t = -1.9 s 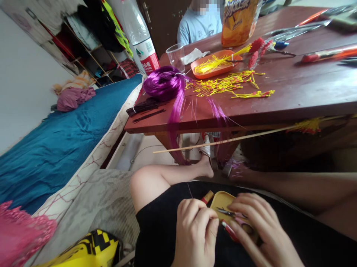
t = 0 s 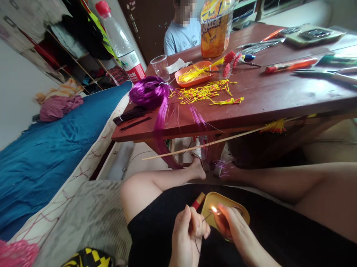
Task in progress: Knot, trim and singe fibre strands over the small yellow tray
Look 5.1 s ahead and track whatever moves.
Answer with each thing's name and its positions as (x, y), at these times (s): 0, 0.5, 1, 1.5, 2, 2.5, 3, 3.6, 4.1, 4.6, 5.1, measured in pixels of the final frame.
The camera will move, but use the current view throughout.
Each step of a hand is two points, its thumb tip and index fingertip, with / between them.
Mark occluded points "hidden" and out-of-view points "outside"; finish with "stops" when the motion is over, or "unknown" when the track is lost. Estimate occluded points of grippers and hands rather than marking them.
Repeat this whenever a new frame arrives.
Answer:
red lighter: (221, 219) (221, 218) (221, 219) (221, 220) (223, 217) (218, 230) (222, 229) (221, 231) (221, 222) (213, 232) (213, 232)
thin dark fibre strand: (205, 219) (205, 219) (205, 219) (204, 220) (204, 218) (183, 229) (185, 231) (187, 233) (190, 234) (188, 232) (187, 229)
left hand: (181, 202)/(189, 233) (180, 203)/(188, 234) (180, 203)/(188, 235) (180, 203)/(187, 234) (179, 203)/(186, 232) (168, 197)/(175, 226) (173, 200)/(180, 227) (176, 200)/(183, 228) (179, 201)/(186, 230) (178, 201)/(184, 226) (177, 201)/(185, 224)
right hand: (212, 202)/(217, 226) (210, 204)/(217, 227) (210, 202)/(216, 227) (210, 202)/(216, 228) (215, 196)/(218, 217) (223, 230)/(214, 228) (226, 224)/(219, 228) (232, 243)/(221, 242) (219, 227)/(211, 231) (249, 151)/(246, 153) (232, 98)/(227, 101)

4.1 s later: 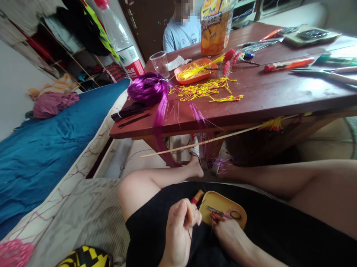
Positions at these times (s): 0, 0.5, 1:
red lighter: (218, 218) (211, 226) (211, 226)
right hand: (216, 223)/(208, 227) (246, 148)/(243, 150) (230, 96)/(226, 99)

